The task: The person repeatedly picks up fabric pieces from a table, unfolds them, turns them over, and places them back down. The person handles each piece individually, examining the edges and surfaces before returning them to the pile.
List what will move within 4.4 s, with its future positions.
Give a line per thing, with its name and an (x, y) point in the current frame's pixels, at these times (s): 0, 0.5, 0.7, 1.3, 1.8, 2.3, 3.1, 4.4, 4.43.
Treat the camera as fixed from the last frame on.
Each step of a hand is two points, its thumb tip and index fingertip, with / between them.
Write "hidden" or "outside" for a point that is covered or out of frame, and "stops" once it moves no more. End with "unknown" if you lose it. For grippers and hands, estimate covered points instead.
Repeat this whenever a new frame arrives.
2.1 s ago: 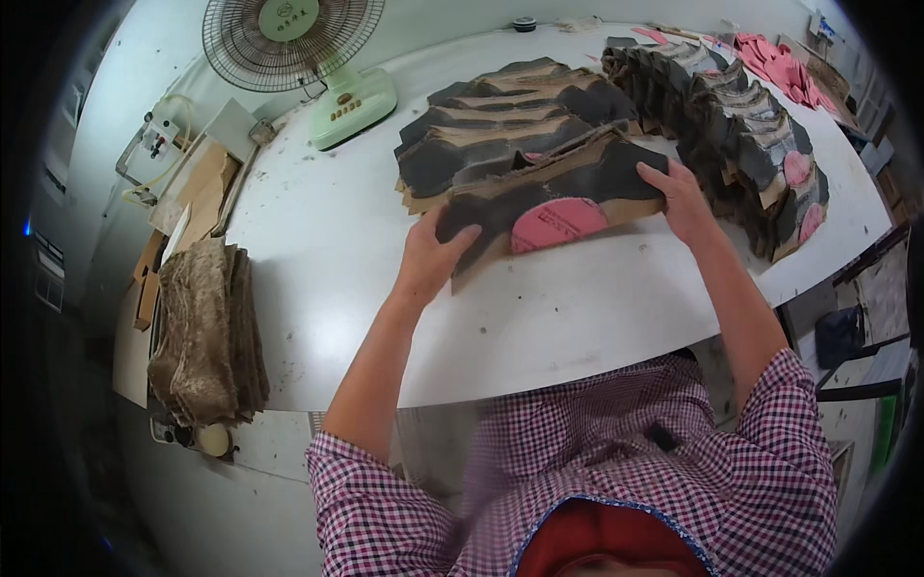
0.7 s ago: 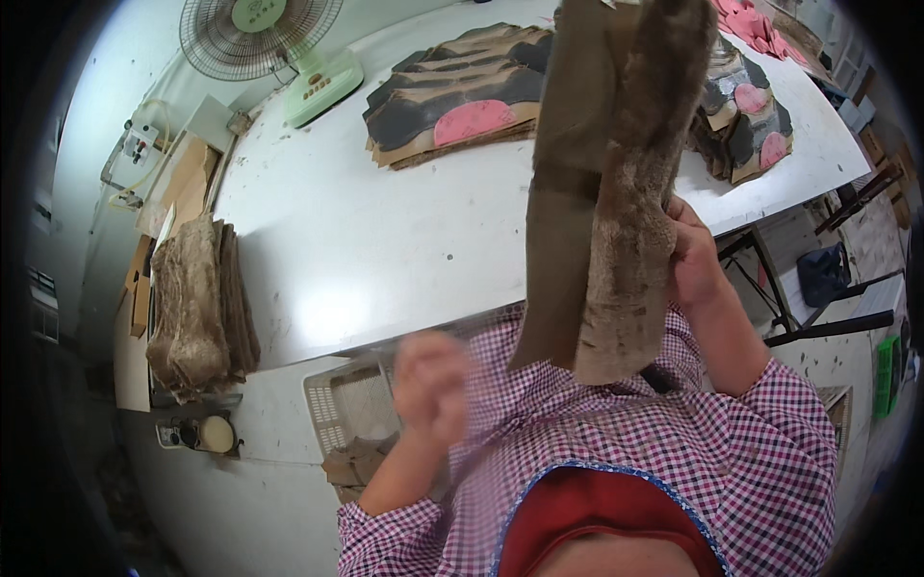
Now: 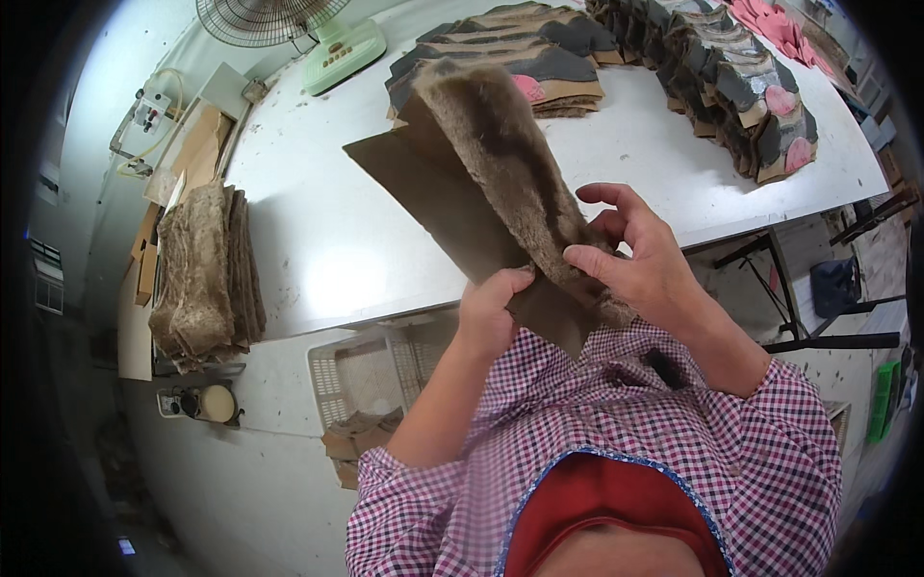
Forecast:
brown fur-lined boot upper: (498, 202) (526, 237) (533, 230) (560, 256) (543, 253) (529, 240) (536, 260) (539, 247) (541, 247)
left hand: (516, 268)/(539, 232) (464, 287)/(493, 253) (467, 292)/(501, 259) (508, 316)/(550, 250) (508, 287)/(528, 239) (531, 328)/(560, 273) (470, 307)/(501, 246) (471, 267)/(499, 214) (470, 268)/(500, 214)
right hand: (578, 251)/(581, 212) (624, 195)/(604, 200) (627, 178)/(612, 186) (574, 216)/(562, 223) (643, 219)/(641, 203) (614, 262)/(613, 248) (631, 273)/(633, 264) (619, 259)/(628, 225) (615, 263)/(625, 230)

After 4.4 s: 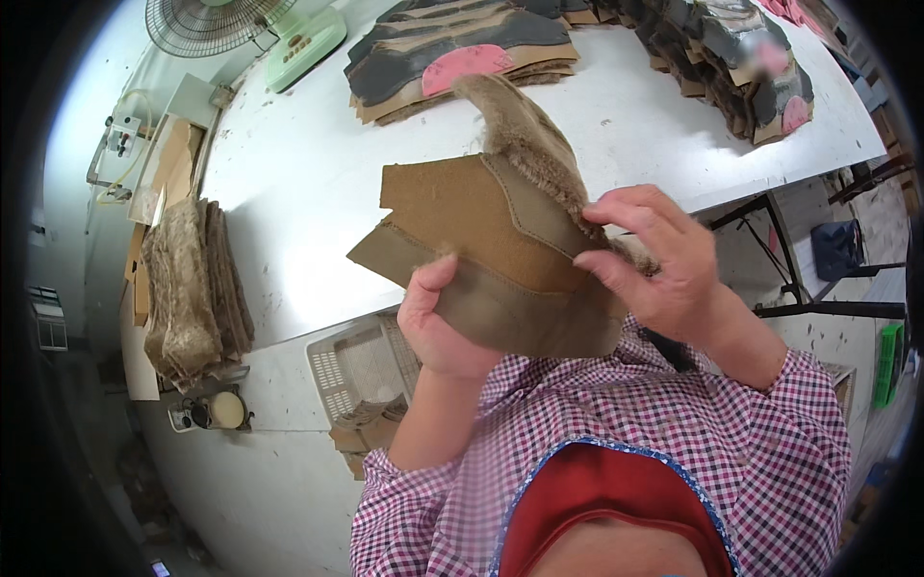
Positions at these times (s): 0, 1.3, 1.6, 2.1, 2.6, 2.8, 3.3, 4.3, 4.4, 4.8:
brown fur-lined boot upper: (505, 238) (516, 276) (524, 281) (518, 160) (514, 199) (494, 207) (508, 227) (446, 214) (447, 210) (442, 202)
left hand: (431, 268)/(460, 203) (489, 294)/(522, 237) (496, 292)/(527, 239) (497, 292)/(536, 233) (552, 309)/(561, 263) (518, 324)/(530, 255) (501, 346)/(503, 267) (496, 320)/(491, 250) (496, 320)/(492, 250) (507, 316)/(496, 247)
right hand: (591, 249)/(600, 211) (576, 267)/(577, 248) (572, 262)/(574, 243) (579, 46)/(580, 56) (595, 172)/(557, 202) (604, 179)/(555, 218) (620, 162)/(604, 161) (578, 283)/(586, 249) (580, 289)/(588, 256) (588, 291)/(595, 273)

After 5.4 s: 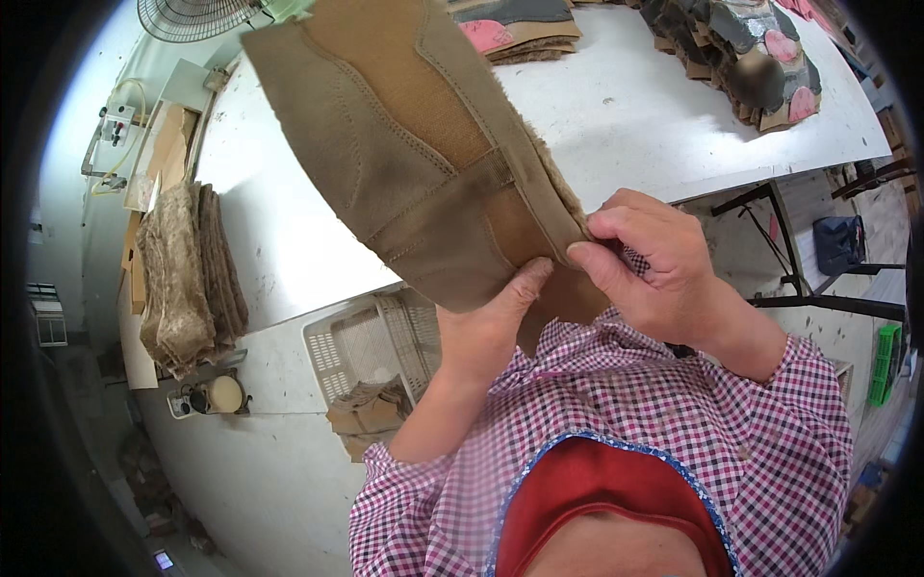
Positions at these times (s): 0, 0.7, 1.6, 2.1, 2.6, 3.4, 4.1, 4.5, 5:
brown fur-lined boot upper: (440, 180) (464, 147) (582, 146) (597, 163) (561, 185) (564, 189) (556, 208) (552, 220) (560, 214)
left hand: (541, 264)/(521, 231) (570, 276)/(553, 240) (625, 300)/(609, 256) (575, 276)/(576, 234) (486, 235)/(504, 215) (572, 240)/(567, 217) (446, 213)/(437, 225) (445, 223)/(438, 225) (438, 220)/(425, 182)
right hand: (581, 253)/(594, 240) (590, 236)/(592, 224) (665, 46)/(644, 51) (685, 38)/(672, 50) (654, 48)/(634, 54) (590, 178)/(569, 158) (578, 225)/(554, 200) (587, 242)/(559, 208) (548, 266)/(534, 202)

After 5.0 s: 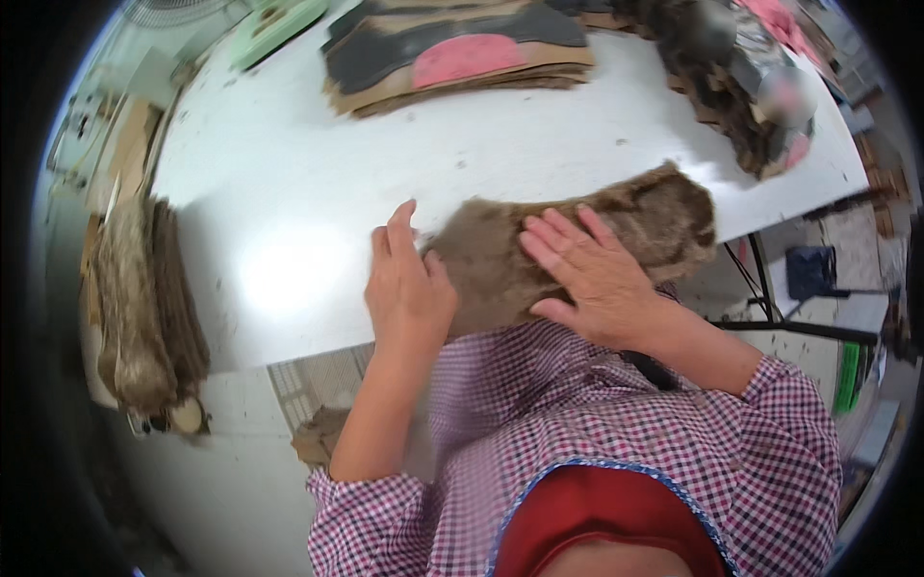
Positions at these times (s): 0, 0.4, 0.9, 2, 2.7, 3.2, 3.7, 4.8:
brown fur-lined boot upper: (563, 252) (576, 249) (573, 237) (537, 273) (127, 295) (118, 309) stops
brown fur-lined boot upper: (459, 48) (459, 48) (459, 48) (459, 48) (459, 48) (459, 48) (514, 107) (561, 187)
stack of black and tan boot uppers: (459, 35) (459, 35) (459, 35) (459, 35) (459, 35) (459, 35) (508, 51) (527, 87)
left hand: (428, 250)/(416, 208) (562, 249)/(531, 191) (542, 231)/(511, 170) (537, 261)/(532, 248) (122, 281)/(113, 281) (312, 65)/(307, 76) (400, 112)/(384, 100) (574, 259)/(588, 249)
right hand: (544, 302)/(532, 236) (576, 276)/(578, 211) (638, 197)/(654, 144) (683, 221)/(681, 222) (638, 193)/(627, 195) (621, 9)/(623, 28) (612, 50)/(605, 54) (589, 146)/(589, 179)

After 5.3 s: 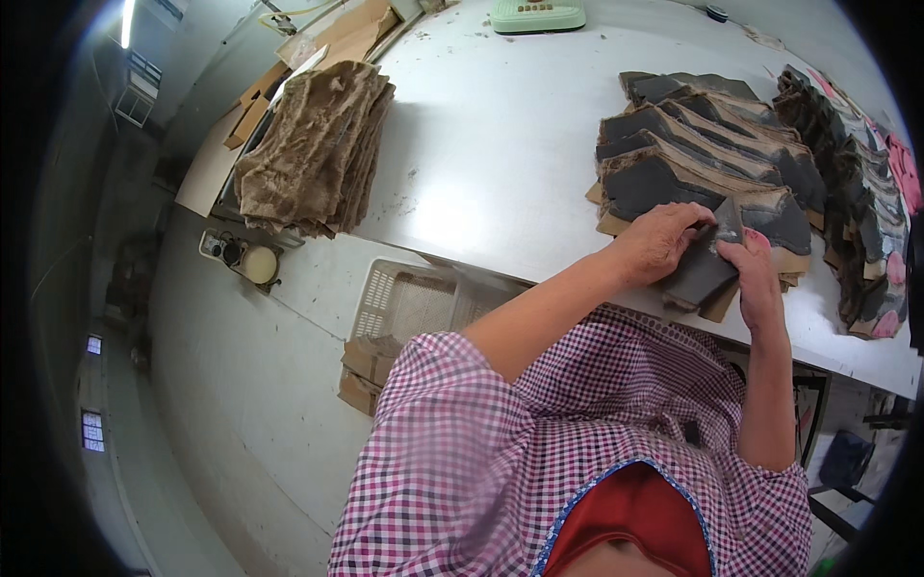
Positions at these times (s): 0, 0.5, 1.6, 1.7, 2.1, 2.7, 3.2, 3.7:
brown fur-lined boot upper: (715, 260) (848, 309) (846, 327) (846, 330) (842, 330) (839, 327) (765, 265) (840, 282)
left hand: (691, 234)/(704, 221) (693, 250)/(704, 236) (326, 125)/(324, 123) (322, 121)/(320, 121) (333, 124)/(326, 122) (325, 106)/(321, 103) (643, 227)/(697, 230) (732, 320)/(734, 288)
right hand: (726, 244)/(715, 242) (860, 343)/(846, 318) (860, 385)/(869, 369) (860, 386)/(869, 370) (860, 394)/(871, 378) (857, 405)/(862, 387) (763, 327)/(740, 304) (737, 359)/(777, 289)

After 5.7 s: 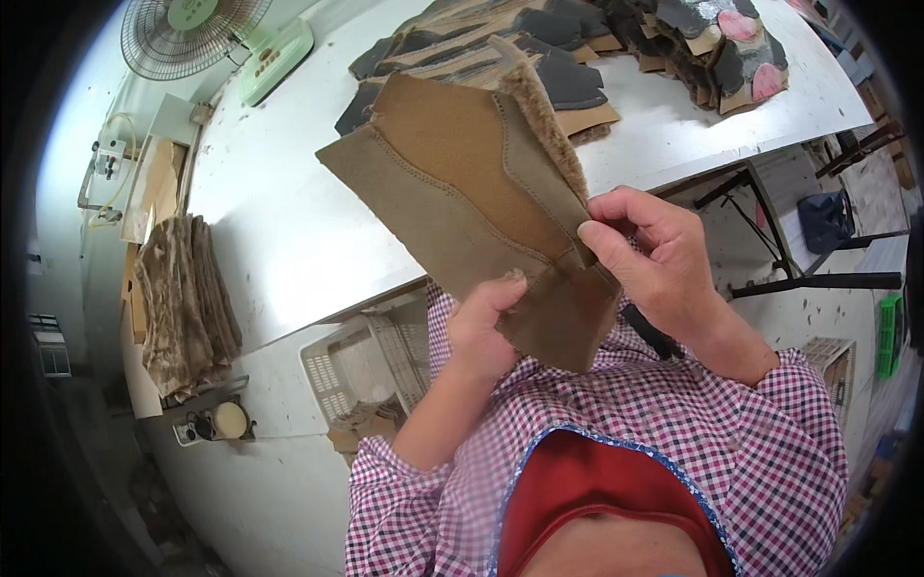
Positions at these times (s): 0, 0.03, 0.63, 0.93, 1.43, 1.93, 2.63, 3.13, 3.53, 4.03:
brown fur-lined boot upper: (498, 216) (500, 218) (504, 238) (493, 228) (534, 224) (498, 230) (490, 253) (495, 249) (507, 255) (535, 181)
left hand: (504, 284)/(540, 239) (506, 284)/(541, 238) (433, 202)/(464, 171) (418, 218)/(462, 169) (444, 259)/(479, 206) (421, 237)/(456, 183) (430, 267)/(460, 204) (463, 264)/(493, 213) (485, 264)/(515, 218) (432, 242)/(487, 192)
right hand: (590, 235)/(590, 225) (591, 234)/(590, 226) (577, 235)/(578, 235) (586, 201)/(568, 179) (604, 148)/(581, 130) (599, 186)/(598, 155) (574, 264)/(578, 241) (573, 250)/(585, 235) (571, 233)/(585, 226) (599, 105)/(598, 137)

